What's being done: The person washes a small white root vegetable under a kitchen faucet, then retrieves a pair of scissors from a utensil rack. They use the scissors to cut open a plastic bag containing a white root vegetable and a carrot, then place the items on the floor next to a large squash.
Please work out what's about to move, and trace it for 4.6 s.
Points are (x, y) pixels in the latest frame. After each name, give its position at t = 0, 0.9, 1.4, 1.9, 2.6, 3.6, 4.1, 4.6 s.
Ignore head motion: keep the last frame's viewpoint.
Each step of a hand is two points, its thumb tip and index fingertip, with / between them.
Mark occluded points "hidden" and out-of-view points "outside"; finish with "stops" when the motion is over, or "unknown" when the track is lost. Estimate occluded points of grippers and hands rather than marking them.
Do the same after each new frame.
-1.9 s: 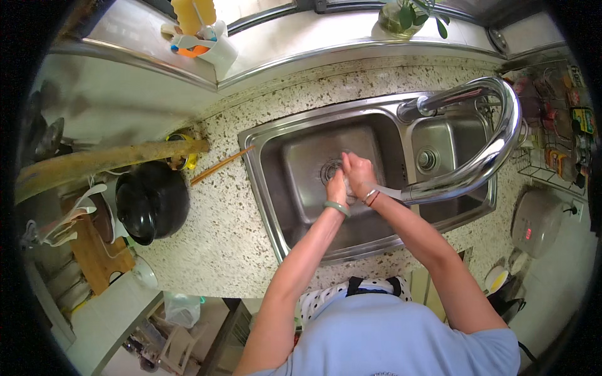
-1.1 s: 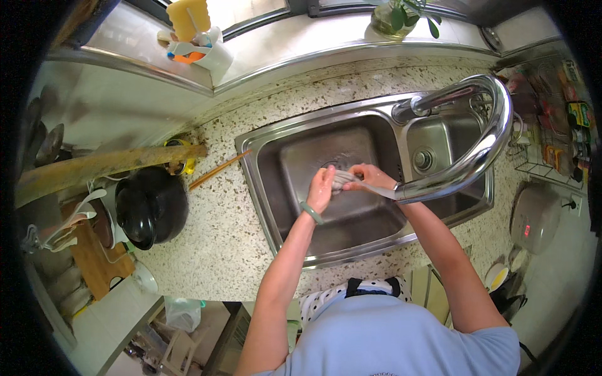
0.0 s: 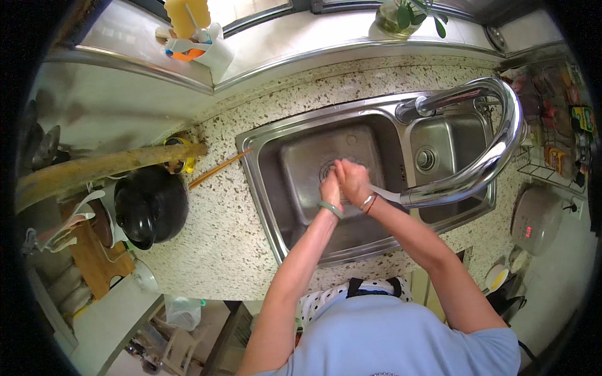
grey-white dishcloth: (340, 190) (333, 177) (343, 193) (342, 188) (342, 182) (345, 187) (336, 176) (336, 176)
left hand: (332, 164)/(341, 170) (320, 162)/(327, 170) (334, 165)/(343, 173) (334, 169)/(346, 176) (329, 168)/(344, 167) (332, 167)/(346, 172) (326, 166)/(335, 173) (327, 168)/(340, 175)
right hand: (336, 166)/(339, 170) (342, 178)/(344, 170) (339, 166)/(342, 172) (336, 173)/(340, 175) (358, 164)/(349, 175) (341, 169)/(343, 173) (329, 183)/(331, 184) (332, 169)/(335, 173)

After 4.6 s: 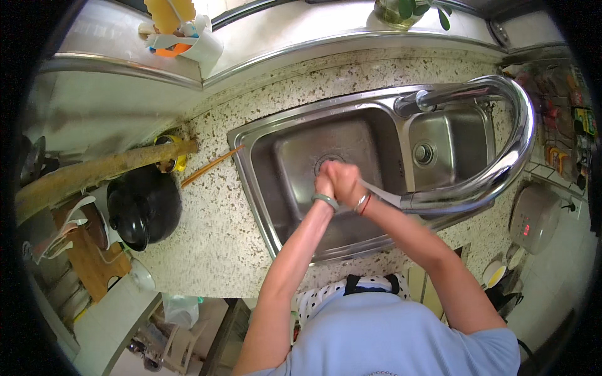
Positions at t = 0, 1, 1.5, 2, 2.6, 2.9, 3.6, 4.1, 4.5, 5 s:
grey-white dishcloth: (334, 172) (335, 171) hidden hidden (342, 174) (349, 165) (354, 193) (350, 180) (355, 209) (354, 182)
left hand: (324, 163)/(338, 170) (319, 155)/(325, 158) (324, 157)/(338, 165) (323, 160)/(338, 168) (322, 159)/(337, 159) (337, 163)/(357, 167) (351, 186)/(363, 189) (352, 175)/(360, 174) (371, 200)/(366, 205) (353, 184)/(351, 176)
right hand: (330, 165)/(333, 169) (342, 167)/(342, 164) (334, 163)/(336, 167) (331, 169)/(335, 174) (353, 162)/(358, 170) (345, 195)/(355, 194) (355, 169)/(357, 168) (375, 184)/(363, 172) (363, 196)/(350, 187) (359, 183)/(361, 177)

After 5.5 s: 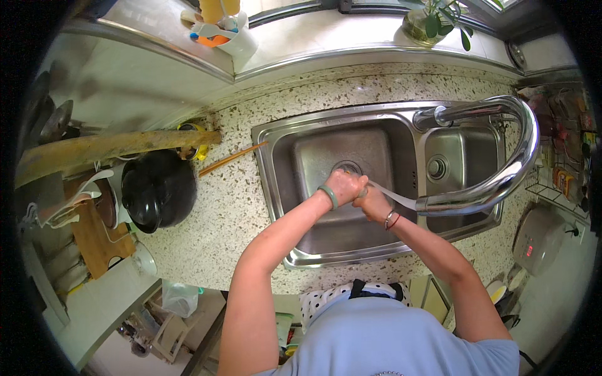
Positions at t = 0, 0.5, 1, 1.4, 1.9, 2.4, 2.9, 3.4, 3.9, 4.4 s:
grey-white dishcloth: (362, 191) (358, 181) (428, 196) (399, 202) (372, 204) (379, 196) (379, 207) (410, 132) (367, 119) (296, 128)
left hand: (359, 186)/(357, 183) (361, 191)/(352, 188) (436, 190)/(429, 196) (410, 203)/(404, 212) (384, 207)/(375, 206) (376, 209)/(371, 197) (352, 189)/(359, 180) (391, 144)/(397, 136) (353, 138)/(358, 129) (304, 149)/(300, 136)
right hand: (353, 199)/(356, 197) (371, 183)/(370, 181) (468, 124)/(468, 112) (420, 167)/(411, 162) (374, 182)/(371, 201) (381, 202)/(383, 199) (402, 217)/(399, 204) (405, 134)/(412, 132) (367, 131)/(368, 124) (303, 132)/(305, 127)

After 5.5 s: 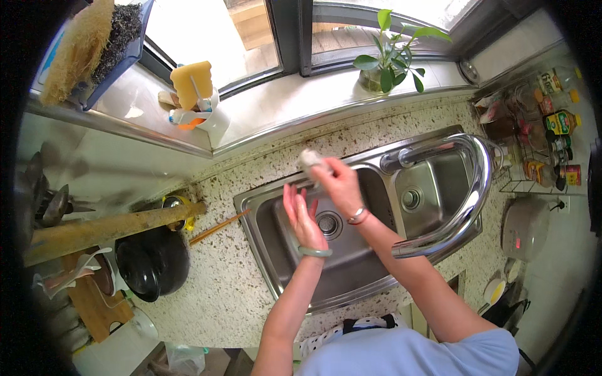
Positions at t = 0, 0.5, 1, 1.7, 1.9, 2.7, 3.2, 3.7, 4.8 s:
grey-white dishcloth: (312, 163) (330, 91) (366, 193) (401, 263) (406, 258) (291, 294) (266, 238) (243, 285) (370, 288)
left hand: (297, 197)/(289, 186) (318, 139)/(323, 123) (369, 217)/(370, 207) (395, 259)/(394, 243) (408, 277)/(412, 260) (300, 321)/(294, 304) (267, 266)/(270, 246) (261, 307)/(253, 290) (376, 318)/(379, 298)
right hand: (315, 167)/(316, 164) (328, 108)/(327, 96) (385, 206)/(383, 199) (414, 266)/(410, 262) (418, 272)/(417, 265) (307, 322)/(294, 310) (280, 274)/(268, 256) (272, 314)/(258, 303) (386, 309)/(376, 304)

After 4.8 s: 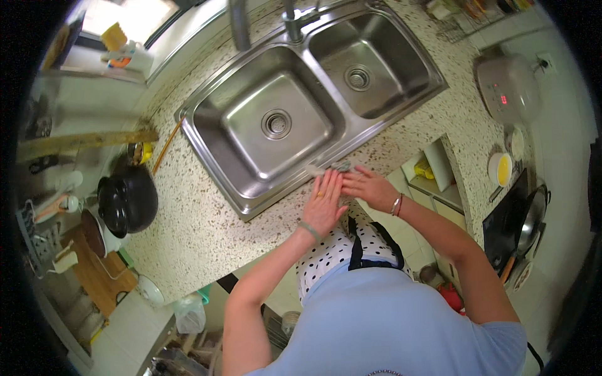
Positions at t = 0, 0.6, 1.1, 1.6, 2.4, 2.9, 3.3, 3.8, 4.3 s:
grey-white dishcloth: (329, 169) (389, 141) (391, 144) (391, 144) hidden hidden hidden hidden hidden
left hand: (348, 206)/(339, 176) (376, 171)/(378, 151) (413, 250)/(413, 248) (387, 327)/(385, 325) (396, 324)/(392, 324) (404, 297)/(400, 296) (403, 280)/(400, 280) (403, 272)/(400, 272) (400, 271)/(398, 270)
right hand: (358, 194)/(343, 188) (390, 168)/(388, 154) (436, 282)/(429, 263) (382, 343)/(385, 334) (395, 331)/(395, 327) (402, 303)/(400, 301) (409, 281)/(407, 281) (405, 271)/(404, 272) (403, 267)/(402, 268)

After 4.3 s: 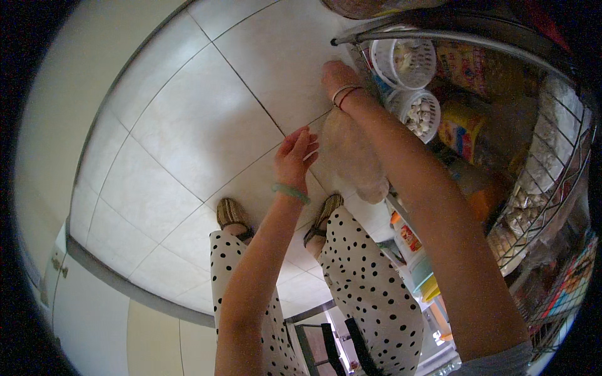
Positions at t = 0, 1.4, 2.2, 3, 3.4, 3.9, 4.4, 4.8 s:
white and green plastic bag: (389, 268) (389, 268) (390, 267) (382, 252) (382, 250) (384, 252) stops
left hand: (303, 132)/(306, 129) (336, 338)/(333, 333) (358, 348)/(355, 345) (401, 303)/(401, 302) (400, 303)/(401, 300) (401, 304)/(402, 303) (395, 313)/(396, 312) (396, 308)/(397, 307)
right hand: (324, 74)/(327, 74) (361, 356)/(348, 352) (410, 312)/(419, 309) (401, 299)/(402, 294) (411, 272)/(412, 268) (412, 286)/(412, 281) (417, 297)/(414, 295) (420, 295)/(415, 293)

